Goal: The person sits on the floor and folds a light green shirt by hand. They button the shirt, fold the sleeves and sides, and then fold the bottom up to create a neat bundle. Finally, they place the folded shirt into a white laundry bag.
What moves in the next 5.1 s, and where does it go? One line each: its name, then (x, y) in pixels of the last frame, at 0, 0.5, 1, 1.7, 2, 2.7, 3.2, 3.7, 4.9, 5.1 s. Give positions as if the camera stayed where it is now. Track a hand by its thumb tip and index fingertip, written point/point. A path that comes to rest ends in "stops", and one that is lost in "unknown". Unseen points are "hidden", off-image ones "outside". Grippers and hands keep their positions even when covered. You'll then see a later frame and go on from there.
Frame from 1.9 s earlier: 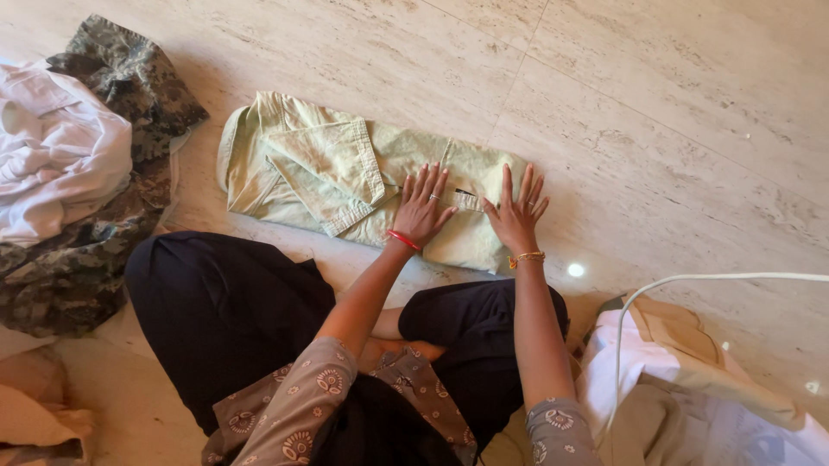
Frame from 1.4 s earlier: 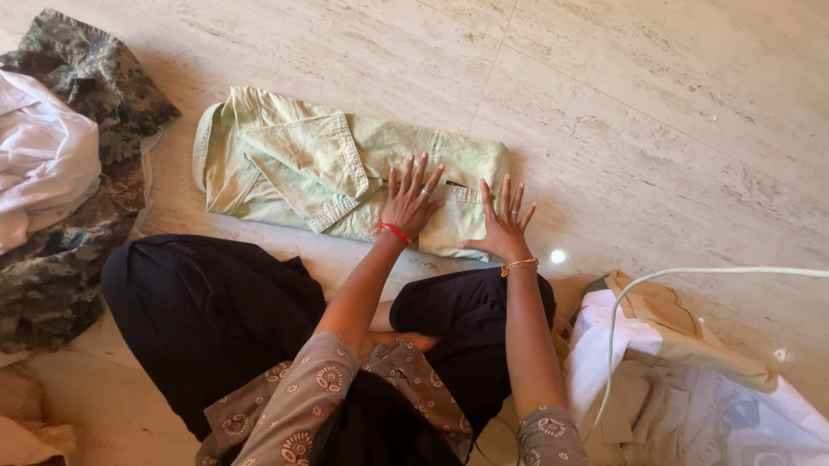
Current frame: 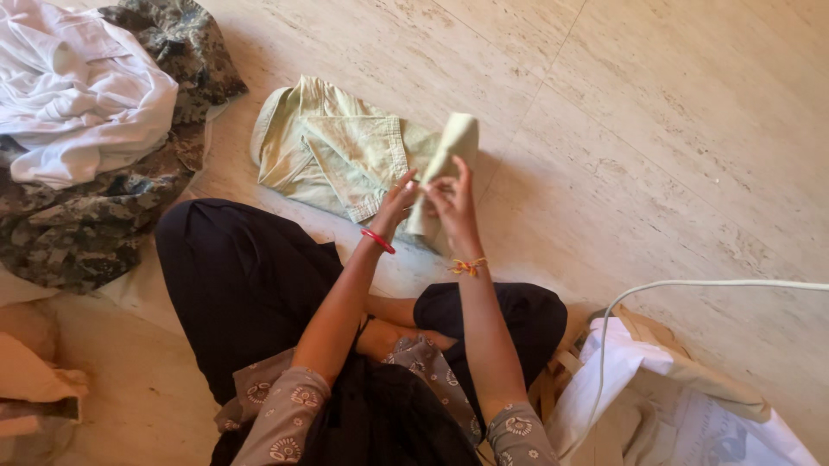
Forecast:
light green button-up shirt: (369, 162) (382, 170) (440, 182) (443, 176) (448, 182) (442, 182) stops
left hand: (414, 188)/(417, 173) (403, 206)/(408, 184) (392, 191)/(379, 187) (397, 234)/(390, 230) (402, 239)/(395, 233) (401, 210)/(388, 195) (398, 198)/(392, 191) (377, 215)/(376, 211) (405, 245)/(399, 242) (400, 251)/(391, 244)
right hand: (434, 190)/(460, 165) (439, 235)/(450, 202) (460, 251)/(473, 234) (492, 196)/(499, 193) (495, 208)/(505, 200) (493, 205)/(502, 202) (499, 201)/(502, 201) (501, 195)/(514, 191) (494, 210)/(509, 206) (495, 206)/(510, 203)

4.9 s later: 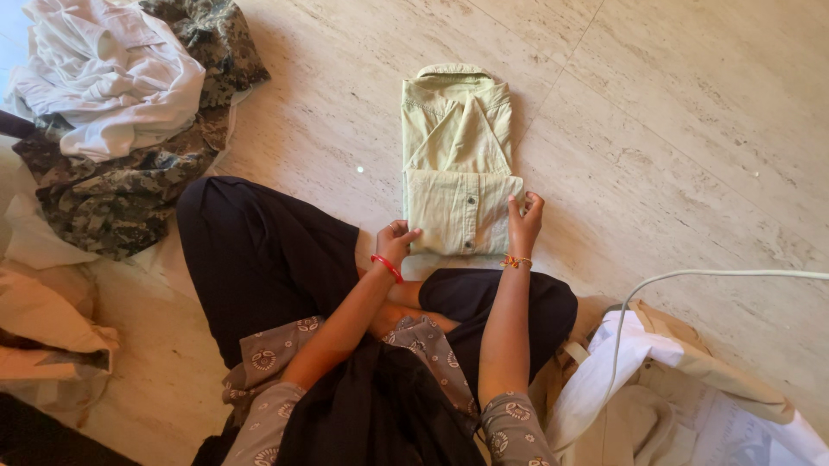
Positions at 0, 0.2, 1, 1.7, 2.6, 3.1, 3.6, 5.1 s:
light green button-up shirt: (459, 160) (458, 162) (459, 164) (461, 165) (464, 169) (463, 170) (466, 171) (465, 177)
left hand: (419, 229)/(413, 226) (413, 234)/(404, 228) (445, 233)/(435, 191) (447, 234)/(436, 193) (448, 236)/(438, 195) (447, 236)/(437, 195) (426, 183)/(424, 174) (424, 185)/(415, 179)
right hand: (511, 197)/(528, 194) (512, 193)/(528, 191) (526, 191)/(532, 193) (525, 189)/(538, 184) (534, 189)/(544, 184) (543, 190)/(561, 184) (533, 192)/(532, 194) (519, 210)/(537, 207)

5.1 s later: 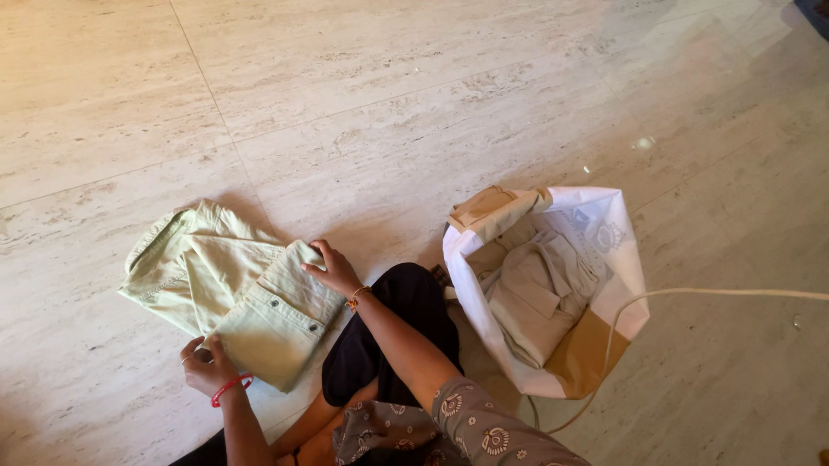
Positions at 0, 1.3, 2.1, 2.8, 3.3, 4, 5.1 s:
left hand: (216, 336)/(203, 341) (211, 341)/(198, 344) (209, 343)/(197, 344) (212, 349)/(197, 340) (213, 366)/(208, 334) (241, 376)/(236, 334) (190, 323)/(193, 334)
right hand: (302, 266)/(311, 247) (299, 271)/(305, 250) (298, 274)/(305, 248) (298, 281)/(309, 265) (301, 271)/(314, 272) (295, 272)/(311, 264) (291, 241)/(290, 256)

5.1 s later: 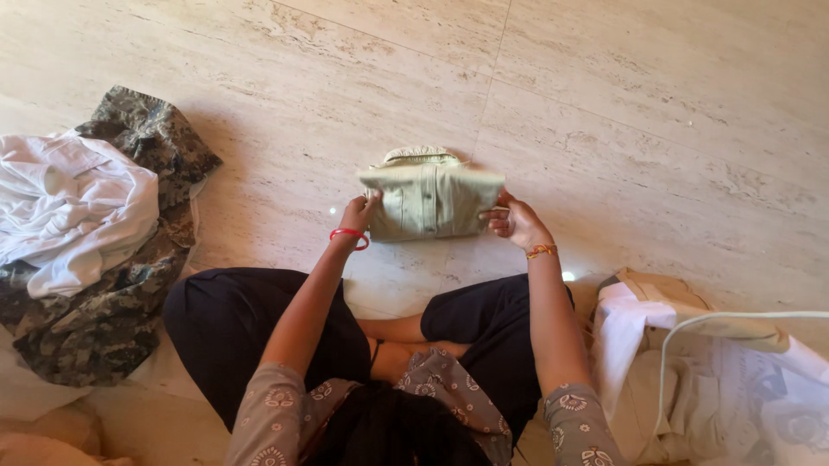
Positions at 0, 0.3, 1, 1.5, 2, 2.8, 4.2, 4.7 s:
light green button-up shirt: (430, 197) (429, 194) (426, 201) (486, 177) (420, 215) (434, 218) (429, 201) (419, 212)
left hand: (378, 200)/(371, 209) (385, 203)/(376, 200) (388, 215)/(384, 199) (383, 208)/(382, 198) (387, 218)/(371, 208) (373, 195)/(369, 195) (374, 234)/(385, 226) (394, 252)/(395, 248)
right hand: (499, 194)/(483, 205) (485, 200)/(484, 202) (473, 202)/(469, 203) (451, 216)/(463, 199) (462, 207)/(468, 196) (487, 187)/(492, 186) (404, 222)/(421, 208) (407, 246)/(412, 243)

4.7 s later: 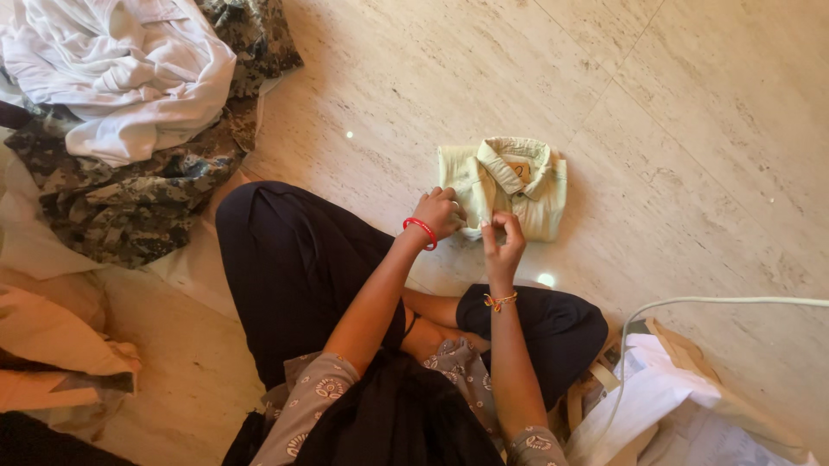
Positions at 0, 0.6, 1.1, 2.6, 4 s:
light green button-up shirt: (503, 190) (498, 192) (503, 196) (499, 187) (643, 408)
left hand: (457, 220)/(459, 217) (455, 196)/(443, 192) (452, 155)/(446, 155) (488, 202)/(473, 155) (578, 373)/(579, 345)
right hand: (483, 221)/(487, 219) (560, 187)/(562, 176) (567, 171)/(574, 168) (525, 197)/(554, 179) outside/(741, 430)

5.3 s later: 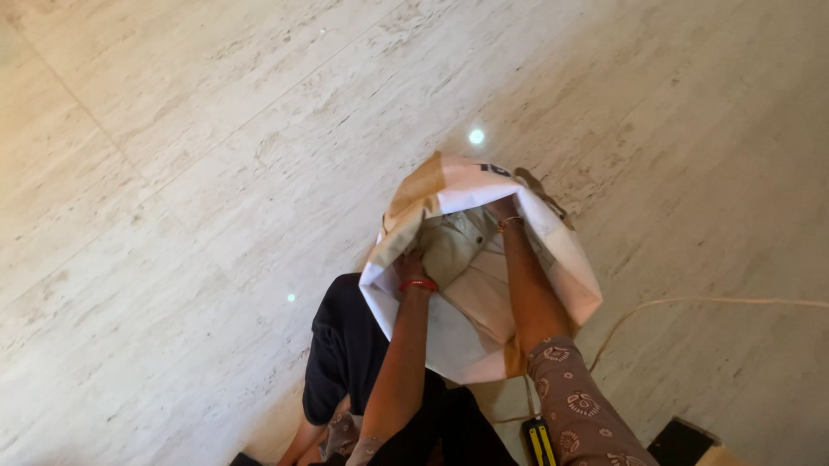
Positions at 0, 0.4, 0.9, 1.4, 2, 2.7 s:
light green button-up shirt: (453, 243) (456, 247) (449, 252) (481, 236) (456, 247) (461, 251)
white and tan laundry bag: (479, 269) (479, 269) (479, 269) (500, 290) stops
left hand: (411, 244)/(404, 247) (414, 239)/(404, 244) (454, 301)/(437, 277) (394, 309)/(387, 295) (397, 270)/(392, 249) (390, 273)/(393, 259)
right hand: (478, 187)/(484, 175) (472, 185)/(483, 171) (460, 206)/(476, 183) (419, 266)/(436, 228) (438, 244)/(457, 212) (388, 262)/(391, 244)

